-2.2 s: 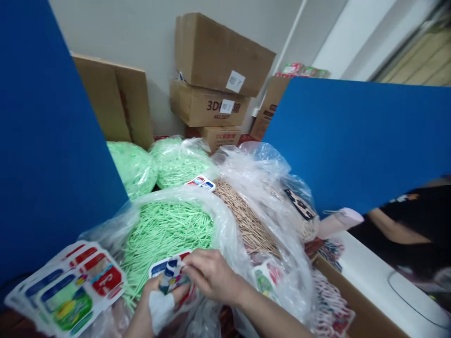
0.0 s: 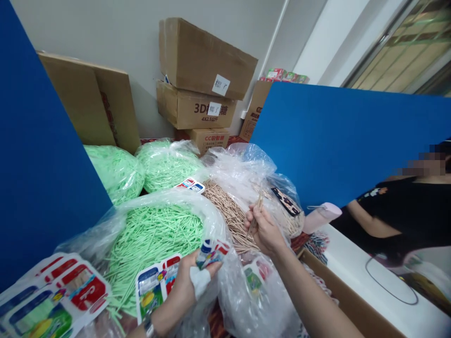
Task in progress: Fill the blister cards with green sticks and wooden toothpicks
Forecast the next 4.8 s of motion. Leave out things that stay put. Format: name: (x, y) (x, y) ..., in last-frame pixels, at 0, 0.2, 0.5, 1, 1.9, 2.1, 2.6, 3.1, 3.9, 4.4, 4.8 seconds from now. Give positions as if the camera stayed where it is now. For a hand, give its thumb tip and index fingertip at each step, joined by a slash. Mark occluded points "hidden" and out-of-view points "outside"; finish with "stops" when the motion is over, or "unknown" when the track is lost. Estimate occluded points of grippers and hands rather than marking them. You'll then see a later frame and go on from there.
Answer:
green and red printed blister card: (211, 254) (217, 251) (226, 247) (229, 245) (229, 244) (221, 244) (192, 275) (182, 286) (196, 293) (198, 291) (198, 288)
bunch of wooden toothpicks: (256, 212) (275, 196) (270, 208) (261, 218) hidden hidden hidden hidden hidden hidden hidden
right hand: (254, 207)/(252, 209) (266, 202)/(262, 203) (260, 214)/(254, 213) (252, 228)/(243, 226) (248, 239)/(239, 218) (240, 238)/(230, 222) (191, 277)/(203, 273) (184, 243)/(176, 244) (201, 239)/(193, 230) (198, 232)/(191, 227) (187, 223)/(187, 223)

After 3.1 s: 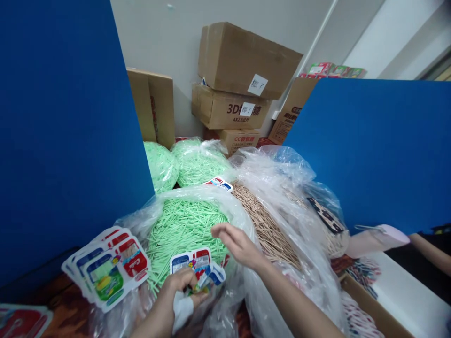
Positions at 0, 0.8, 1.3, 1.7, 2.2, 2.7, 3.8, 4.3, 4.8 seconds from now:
green and red printed blister card: (209, 278) (221, 287) (222, 286) (222, 284) (212, 272) (206, 248) (196, 246) (194, 252) (198, 261)
left hand: (203, 290)/(192, 298) (210, 302)/(200, 308) (210, 304)/(201, 308) (209, 301)/(200, 306) (204, 288)/(194, 296) (202, 263)/(192, 274) (194, 261)/(193, 264) (192, 267)/(188, 273) (197, 274)/(190, 284)
right hand: (218, 237)/(210, 237) (228, 237)/(220, 227) (227, 229)/(220, 223) (218, 219)/(218, 219) (227, 202)/(224, 204) (231, 212)/(225, 209) (221, 225)/(214, 218) (220, 234)/(218, 228) (215, 233)/(216, 220)

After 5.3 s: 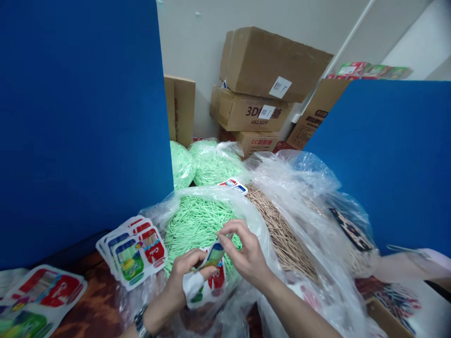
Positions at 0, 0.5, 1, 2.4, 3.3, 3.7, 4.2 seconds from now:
green and red printed blister card: (214, 256) (204, 261) (152, 274) (163, 250) stops
green and red printed blister card: (209, 280) (209, 280) (209, 280) (209, 270) (252, 294) (270, 305) (265, 307)
left hand: (213, 267)/(208, 273) (204, 266)/(202, 250) (148, 272)/(147, 266) (219, 279)/(212, 285) unknown
right hand: (223, 238)/(221, 232) (217, 245)/(215, 245) (216, 263)/(212, 249) (217, 266)/(223, 273) (287, 266)/(283, 265) (286, 257)/(285, 254) (272, 263)/(270, 262)

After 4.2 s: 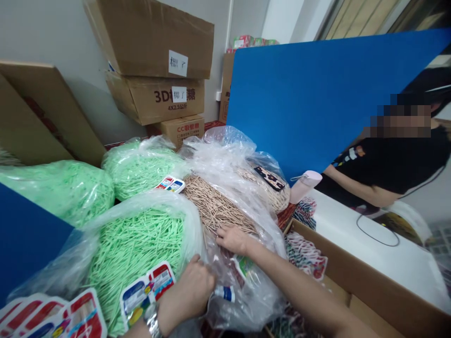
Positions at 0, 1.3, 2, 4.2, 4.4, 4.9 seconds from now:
green and red printed blister card: (218, 294) (214, 294) (212, 299) (178, 299) (173, 290) (201, 245)
left hand: (206, 289)/(209, 290) (195, 299)/(205, 294) (192, 305)/(203, 302) (192, 297)/(188, 298) (184, 281)/(188, 273) (211, 243)/(213, 235)
right hand: (221, 245)/(220, 244) (209, 234)/(210, 226) (214, 219)/(212, 215) (233, 214)/(234, 216) (229, 211)/(229, 217) (216, 245)/(212, 247)

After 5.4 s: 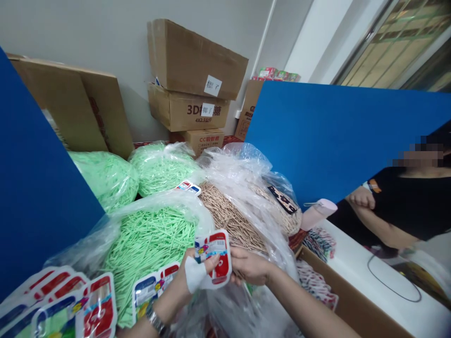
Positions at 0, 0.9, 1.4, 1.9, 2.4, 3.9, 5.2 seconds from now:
green and red printed blister card: (210, 257) (188, 273) (182, 268) (183, 282) (171, 305) (177, 314) (196, 309)
bunch of wooden toothpicks: hidden (219, 245) (201, 247) hidden hidden hidden hidden
right hand: (223, 257)/(220, 261) (218, 243)/(213, 245) (199, 249)/(190, 249) (190, 265)/(185, 264) (176, 268)/(168, 268) (183, 240)/(179, 236) (182, 228)/(178, 226)

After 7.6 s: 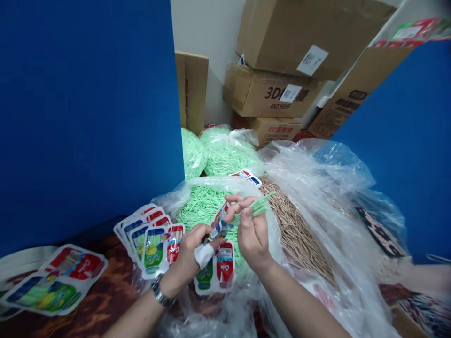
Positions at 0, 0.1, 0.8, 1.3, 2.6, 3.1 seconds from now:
green and red printed blister card: (219, 223) (220, 222) (217, 229) (192, 253) (155, 248) (155, 244)
left hand: (218, 239)/(213, 244) (218, 239)/(213, 244) (206, 233)/(206, 251) (193, 259)/(187, 255) (150, 257)/(140, 248) (159, 268)/(169, 258)
right hand: (247, 210)/(240, 209) (242, 212)/(235, 211) (237, 213)/(236, 214) (211, 236)/(211, 237) (159, 229)/(160, 229) (159, 227)/(162, 218)

